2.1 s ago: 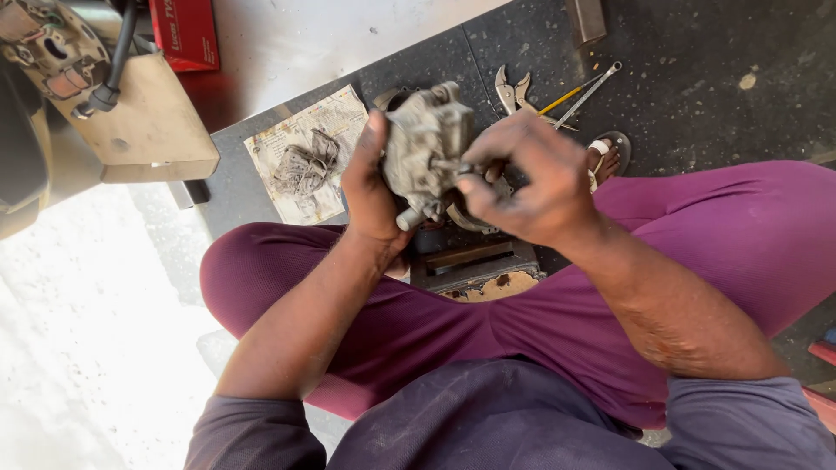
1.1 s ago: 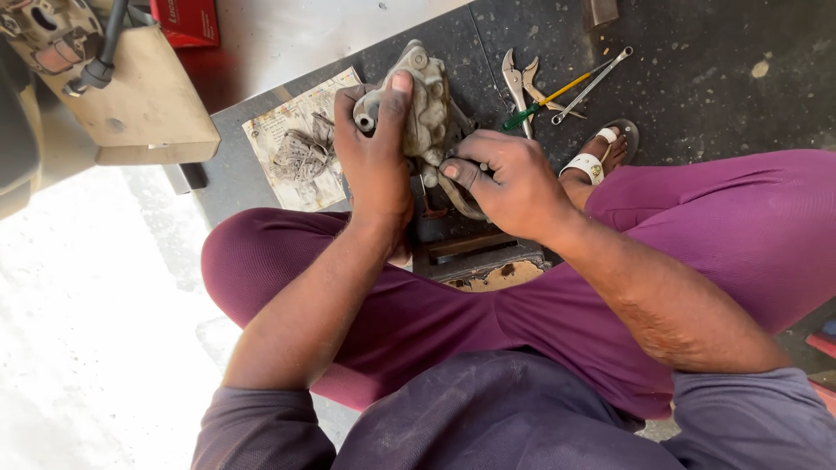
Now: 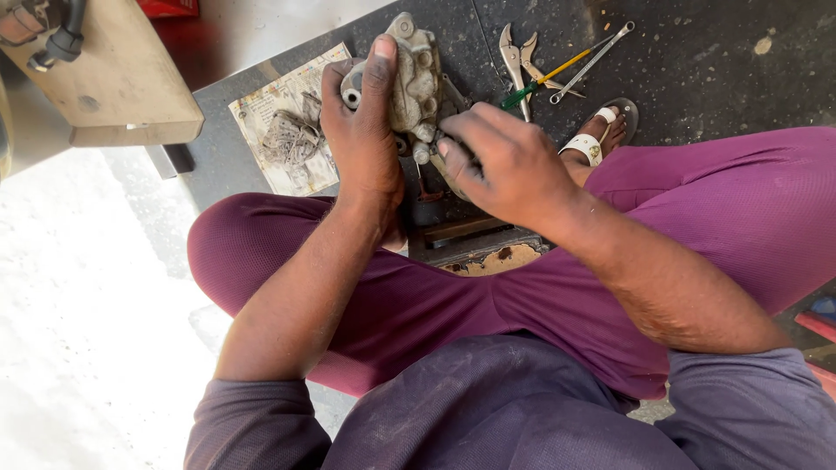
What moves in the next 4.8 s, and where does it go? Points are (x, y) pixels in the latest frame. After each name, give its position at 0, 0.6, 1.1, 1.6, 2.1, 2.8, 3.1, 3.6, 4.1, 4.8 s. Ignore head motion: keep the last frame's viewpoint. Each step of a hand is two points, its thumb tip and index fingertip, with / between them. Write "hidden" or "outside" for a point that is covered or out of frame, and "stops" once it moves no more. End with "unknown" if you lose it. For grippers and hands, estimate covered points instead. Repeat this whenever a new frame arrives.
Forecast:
left hand: (377, 59)/(368, 59) (379, 61)/(375, 67) (381, 61)/(374, 67) (371, 56)/(371, 65) (373, 57)/(370, 66) (366, 56)/(366, 64) (357, 60)/(340, 71) (360, 59)/(348, 67) (361, 64)/(343, 74) (358, 65)/(340, 81)
right hand: (444, 152)/(447, 127) (441, 154)/(449, 130) (445, 150)/(451, 131) (438, 150)/(447, 138) (442, 152)/(451, 136) (433, 156)/(444, 135) (441, 153)/(448, 142) (439, 141)/(447, 128) (452, 132)/(457, 136) (462, 128)/(465, 126)

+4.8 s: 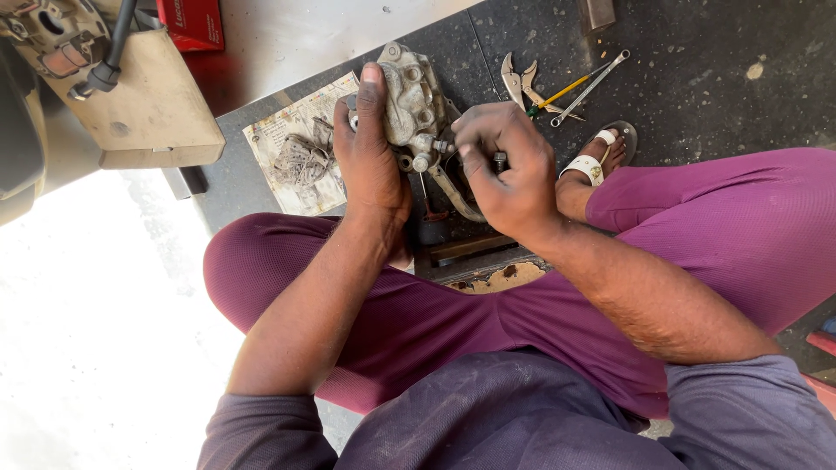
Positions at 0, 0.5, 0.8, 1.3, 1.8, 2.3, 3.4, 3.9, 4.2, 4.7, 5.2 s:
grey cast metal cylinder head cover: (406, 102) (410, 103) (408, 100) (406, 97) (416, 107) (429, 107) (422, 112) (443, 116) (434, 107) (422, 98) (420, 105)
small metal bolt: (443, 146) (445, 146) (445, 142) (450, 139) (540, 112) (498, 149) (553, 104) (531, 169) (473, 171) (447, 144) (460, 145)
left hand: (370, 84)/(351, 100) (372, 81)/(377, 85) (369, 81)/(369, 88) (360, 78)/(376, 76) (341, 73)/(434, 61) (364, 81)/(431, 68) (344, 82)/(431, 66) (349, 72)/(445, 55) (351, 69)/(435, 57) (355, 75)/(407, 66) (365, 85)/(394, 84)
right hand: (465, 142)/(468, 140) (456, 154)/(461, 155) (447, 171)/(462, 137) (454, 147)/(470, 131) (548, 107)/(546, 106) (499, 153)/(524, 129) (553, 132)/(557, 119) (553, 181)/(549, 143) (492, 176)/(501, 150) (466, 154)/(464, 134) (462, 144)/(476, 142)

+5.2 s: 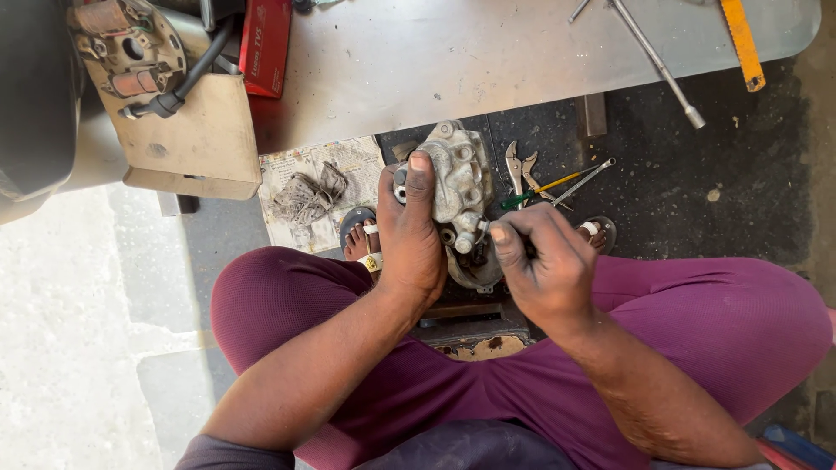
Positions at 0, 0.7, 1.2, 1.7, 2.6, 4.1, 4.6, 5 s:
grey cast metal cylinder head cover: (453, 183) (448, 183) (447, 183) (443, 177) (436, 180) (424, 169) (448, 180) (449, 172)
small metal bolt: (486, 227) (482, 229) (479, 228) (473, 220) (467, 220) (460, 204) (472, 211) hidden
left hand: (412, 161)/(427, 155) (414, 160)/(426, 161) (416, 160)/(424, 160) (413, 155)/(417, 156) (408, 156)/(414, 153) (391, 149)/(398, 152) (421, 152)/(424, 152) (434, 163)/(421, 157)
right hand: (490, 228)/(500, 227) (502, 220)/(500, 225) (490, 239)/(501, 226) (484, 228)/(492, 216) (464, 233)/(482, 212) (498, 189)/(473, 209) (472, 207)/(478, 194) (485, 196)/(489, 209)

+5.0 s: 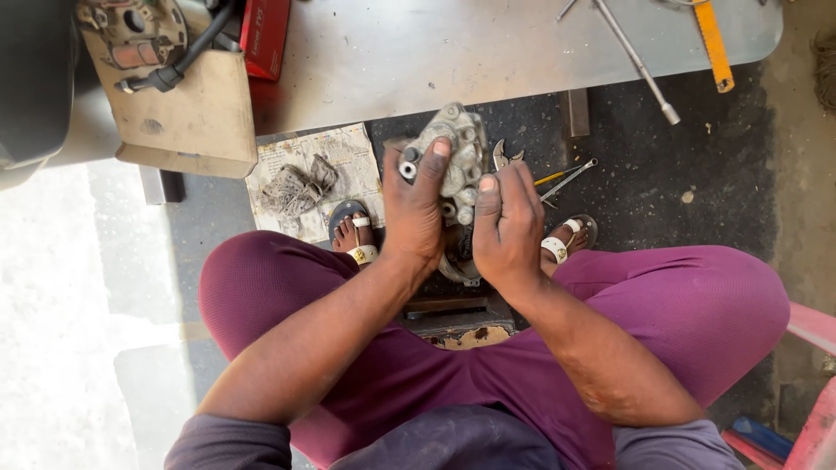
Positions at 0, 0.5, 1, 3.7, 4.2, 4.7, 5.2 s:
grey cast metal cylinder head cover: (452, 157) (450, 143) (452, 135) hidden hidden hidden hidden
long grey crankcase cover: (455, 248) (455, 248) (455, 248) (455, 248) (429, 200) (427, 206) (441, 205)
metal kick-start lever: hidden hidden hidden (499, 237) (467, 213) (457, 212) (541, 142)
left hand: (439, 145)/(424, 142) (436, 140)/(421, 134) (468, 146)/(431, 122) (456, 90)/(434, 46) (427, 235)/(434, 212) (408, 201)/(412, 192) (424, 191)/(406, 194)
right hand: (487, 180)/(490, 194) (490, 184)/(488, 190) (493, 181)/(481, 194) (571, 256)/(589, 260) (466, 223)/(478, 225) (450, 234)/(468, 215) (531, 165)/(540, 152)

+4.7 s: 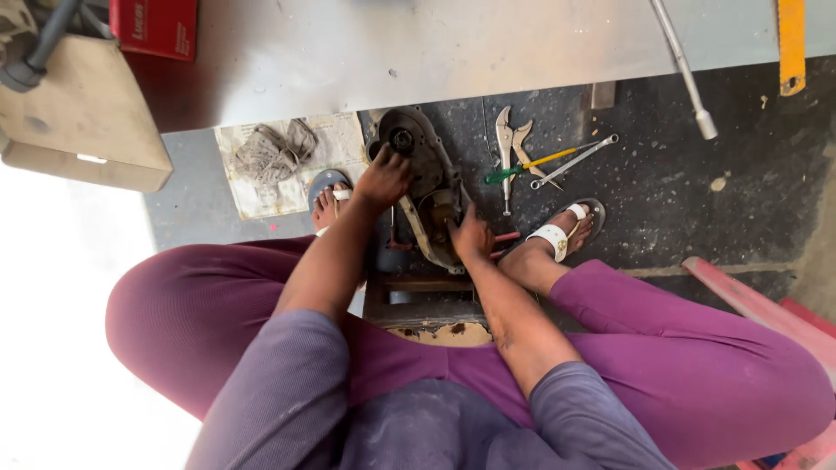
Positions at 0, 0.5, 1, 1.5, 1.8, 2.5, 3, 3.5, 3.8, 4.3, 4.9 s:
long grey crankcase cover: (425, 187) (438, 194) (455, 137) (446, 143) (436, 145) (428, 156) (420, 162) (414, 163) (411, 160) (413, 163) (426, 162)
metal kick-start lever: (457, 198) (566, 141) (503, 209) (444, 179) (434, 176) (426, 166) stops
left hand: (403, 180)/(408, 168) (420, 176)/(399, 175) (436, 120)/(415, 127) (427, 170)/(421, 116) (412, 204)/(412, 128) (417, 183)/(413, 147) (411, 184)/(408, 154) (404, 179)/(398, 163) (400, 178)/(396, 163) (396, 178)/(394, 163) (394, 169)/(394, 167)
right hand: (448, 219)/(471, 198) (549, 160)/(564, 144) (527, 224)/(526, 199) (475, 182)/(459, 166) (480, 177)/(456, 159) (469, 159)/(444, 146) (455, 163)/(446, 146) (445, 162)/(439, 147) (443, 161)/(439, 147) (446, 163)/(443, 149) (453, 153)/(448, 139)

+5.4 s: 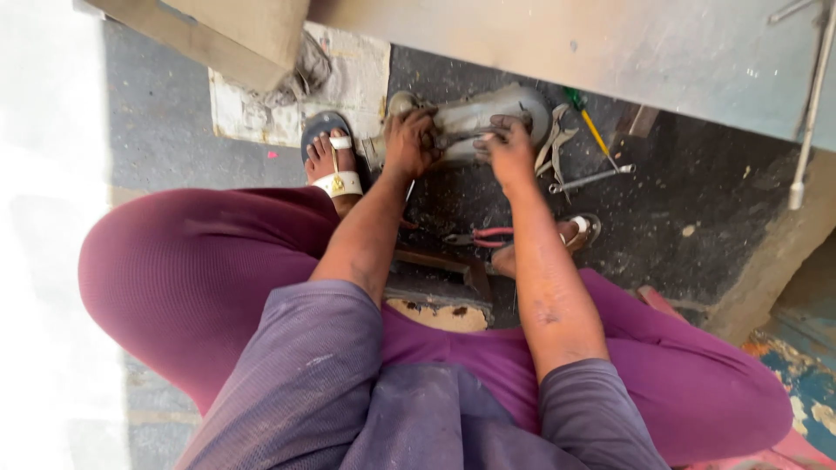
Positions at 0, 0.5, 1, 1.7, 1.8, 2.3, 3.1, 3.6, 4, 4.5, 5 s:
long grey crankcase cover: (461, 127) (467, 131) (469, 134) (469, 143) (470, 140) (485, 137) (492, 132) stops
metal kick-start lever: (462, 134) (497, 129) (509, 130) (501, 136) (501, 135) (505, 131) (512, 121) stops
left hand: (439, 150)/(434, 131) (443, 155)/(431, 113) (446, 161)/(427, 106) (436, 163)/(432, 111) (437, 162)/(433, 111) (441, 150)/(435, 107) (446, 141)/(445, 94) stops
right hand: (489, 133)/(490, 123) (445, 128)/(451, 115) (440, 130)/(446, 122) (440, 151)/(448, 138) (439, 148)/(447, 133) (450, 140)/(454, 127) (457, 131)/(457, 117) (458, 129)/(462, 113) stops

